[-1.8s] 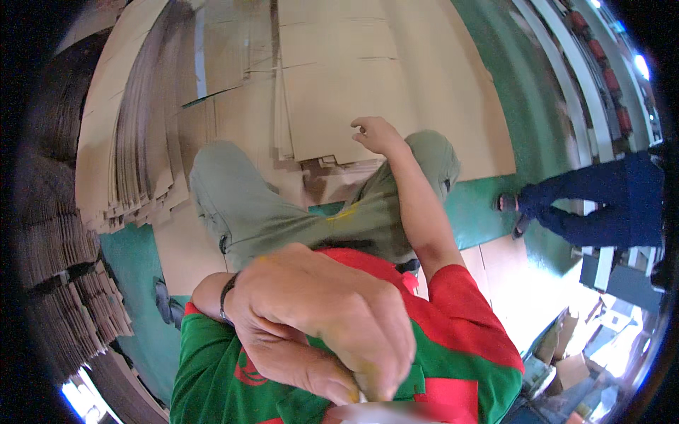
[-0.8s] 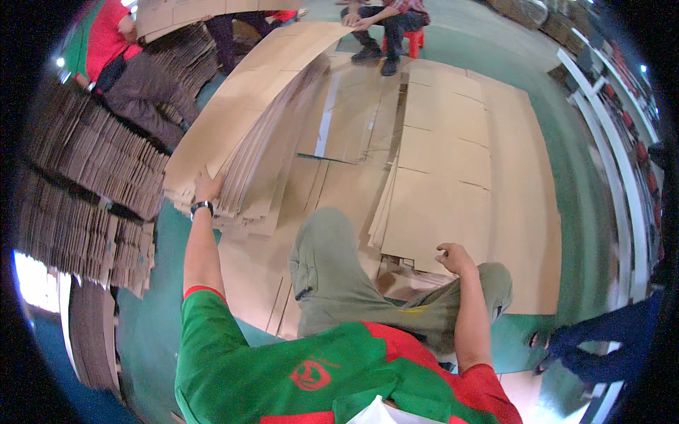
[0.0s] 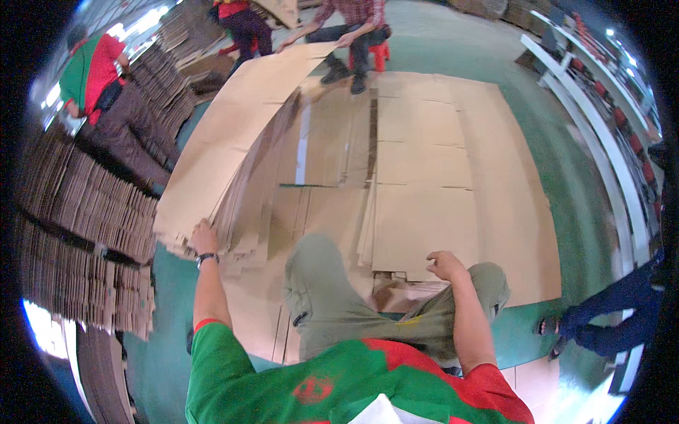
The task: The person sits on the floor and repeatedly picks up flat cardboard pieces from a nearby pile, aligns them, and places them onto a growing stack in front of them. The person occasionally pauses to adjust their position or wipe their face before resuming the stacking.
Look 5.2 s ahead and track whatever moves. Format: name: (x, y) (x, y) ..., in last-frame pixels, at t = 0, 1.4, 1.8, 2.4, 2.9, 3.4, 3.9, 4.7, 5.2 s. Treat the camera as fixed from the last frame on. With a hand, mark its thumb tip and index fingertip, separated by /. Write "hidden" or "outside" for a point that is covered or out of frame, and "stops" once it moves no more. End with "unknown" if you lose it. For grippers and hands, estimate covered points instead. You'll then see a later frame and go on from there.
flat slotted cardboard sheet: (231, 132) (254, 116) (264, 122) (235, 137) (242, 120) (283, 142) (369, 165) (416, 199) (416, 199)
left hand: (214, 228)/(207, 222) (211, 220)/(208, 212) (248, 214)/(245, 206) (223, 224)/(222, 222) (221, 210)/(217, 206) (299, 220)/(294, 220) (390, 207)/(384, 204) (366, 236)/(357, 235) (369, 262)/(364, 261)
right hand: (428, 268)/(428, 258) (424, 268)/(424, 258) (427, 269)/(427, 258) (430, 267)/(430, 258) (431, 269)/(431, 259) (328, 266)/(327, 241) (358, 237)/(362, 227) (455, 269)/(454, 273) (460, 274)/(460, 277)

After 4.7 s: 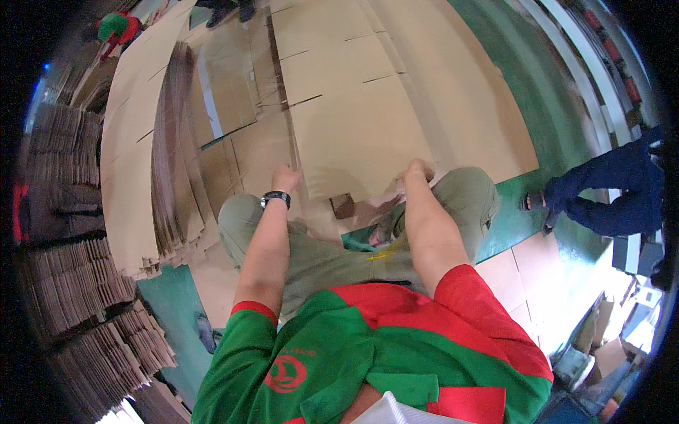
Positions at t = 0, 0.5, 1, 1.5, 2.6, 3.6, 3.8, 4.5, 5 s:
flat slotted cardboard sheet: (345, 101) (348, 98) (349, 99) (347, 90) (358, 77) stops
flat slotted cardboard sheet: (131, 138) (131, 138) (131, 138) (131, 138) (134, 128) (213, 66) (243, 60) (317, 78) (336, 91)
left hand: (301, 163)/(292, 165) (320, 185)/(315, 185) (316, 186)/(313, 179) (315, 182)/(315, 179) (160, 227)/(144, 219) (287, 104)/(282, 117) (339, 116)/(328, 118) (311, 140)/(286, 127) (301, 171)/(301, 173)
right hand: (416, 162)/(416, 166) (423, 165)/(424, 167) (421, 168)/(424, 176) (420, 169)/(424, 170) (391, 150)/(400, 146) (305, 190)/(300, 157) (327, 167)/(328, 142) (391, 136)/(386, 135) (410, 136)/(408, 136)

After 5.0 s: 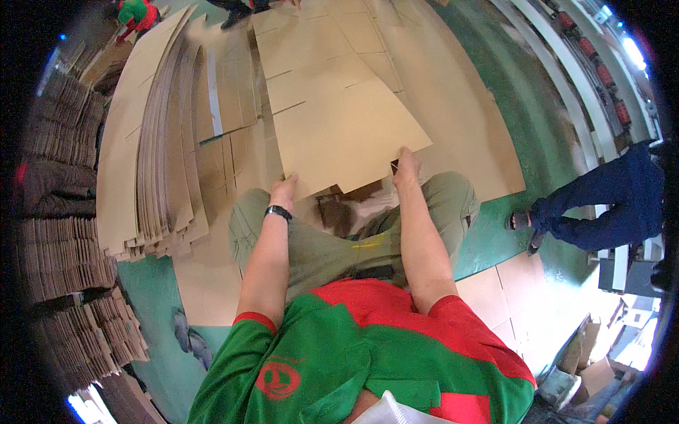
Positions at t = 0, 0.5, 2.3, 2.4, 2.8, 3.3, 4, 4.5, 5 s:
flat slotted cardboard sheet: (334, 104) (348, 105) (448, 142) (449, 147) (447, 138) (538, 304) (474, 373) (466, 348) (510, 295)
left hand: (294, 174)/(293, 177) (314, 178)/(314, 177) (327, 127)/(345, 125) (320, 135)/(338, 132) (340, 134)/(352, 134) (412, 131)/(410, 130) (318, 117)/(319, 117) (286, 133)/(288, 133) (205, 204)/(208, 204)
right hand: (400, 148)/(398, 148) (419, 134)/(418, 134) (563, 150)/(576, 141) (557, 148)/(570, 140) (583, 174)/(587, 165) (586, 365)/(589, 367) (510, 412)/(510, 420) (443, 412)/(439, 419) (481, 311)/(492, 309)

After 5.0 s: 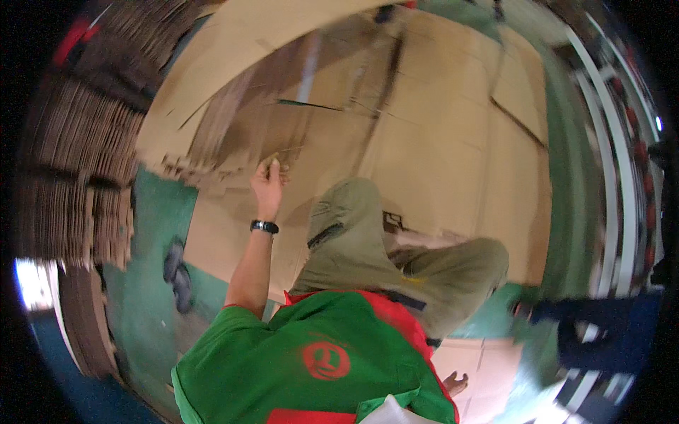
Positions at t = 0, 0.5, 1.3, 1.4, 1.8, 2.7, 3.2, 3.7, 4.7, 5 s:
flat slotted cardboard sheet: (228, 53) (228, 53) (422, 113) (419, 117) (417, 118) (449, 135) (429, 136) stops
flat slotted cardboard sheet: hidden (218, 49) (218, 49) (218, 49) (218, 49) (218, 49) (218, 49) (187, 99) (239, 114) (333, 122)
left hand: (272, 162)/(273, 163) (288, 111)/(279, 88) (325, 156)/(316, 155) (327, 151)/(318, 153) (340, 144)/(330, 145) (371, 187)/(362, 183) (224, 141)/(202, 132) (202, 143)/(188, 137) (276, 177)/(274, 175) (381, 192)/(372, 184)
right hand: (456, 373)/(465, 375) (474, 237)/(487, 226) (490, 206)/(489, 202) (488, 205)/(487, 201) (488, 209)/(488, 205) (484, 208)/(485, 203) (477, 202)/(480, 198) (477, 205)/(481, 200) (337, 223)/(339, 199) (369, 203)/(367, 194)

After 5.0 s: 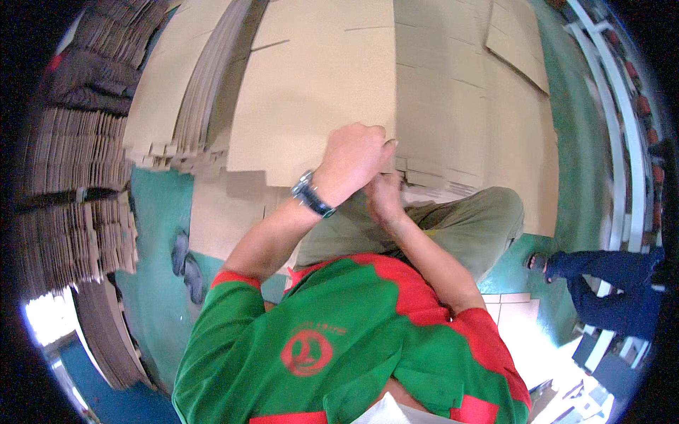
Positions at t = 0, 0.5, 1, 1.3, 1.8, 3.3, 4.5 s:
flat slotted cardboard sheet: (318, 79) (452, 114) (454, 107) (446, 84) (431, 84) (431, 84) hidden
flat slotted cardboard sheet: (170, 74) (170, 74) (170, 74) (170, 74) (170, 74) (246, 69) (451, 88)
left hand: (378, 145)/(368, 138) (366, 140)/(349, 131) (361, 147)/(354, 144) (369, 113)/(362, 111) (317, 100)/(300, 92) (307, 131)/(314, 131) (370, 134)/(364, 127)
right hand: (368, 159)/(365, 150) (507, 191)/(497, 188) (504, 189)/(495, 185) (491, 163)/(487, 160) (491, 164)/(496, 166) (386, 183)/(391, 156) (468, 159)/(466, 157)

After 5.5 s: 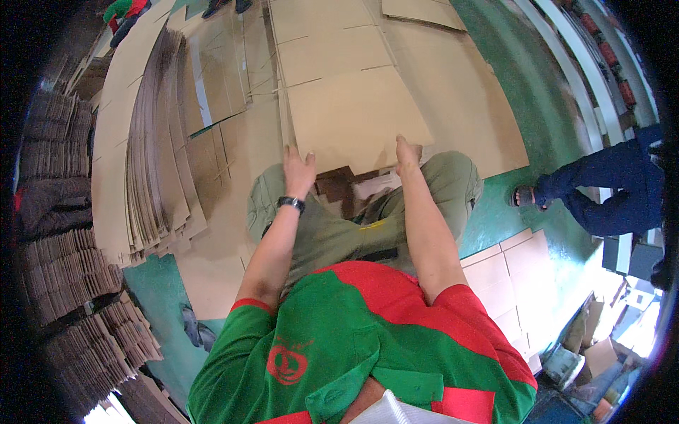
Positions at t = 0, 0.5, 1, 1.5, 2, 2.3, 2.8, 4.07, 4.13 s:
flat slotted cardboard sheet: (115, 132) (115, 132) (117, 200) (111, 194) (228, 97) (319, 96) (328, 94) (344, 83) (337, 86)
left hand: (306, 156)/(291, 145) (139, 222)/(119, 231) (139, 239)/(131, 252) (143, 253)/(133, 247) (302, 206)/(295, 185) (269, 173)/(250, 162) (272, 164)/(259, 166) (144, 237)/(141, 245) (138, 244)/(144, 248)
right hand: (397, 135)/(412, 138) (366, 149)/(368, 150) (365, 154)/(368, 152) (360, 158)/(363, 154) (308, 166)/(300, 153) (396, 131)/(392, 126) (415, 128)/(410, 128) (386, 133)/(393, 125) (397, 131)/(404, 124)

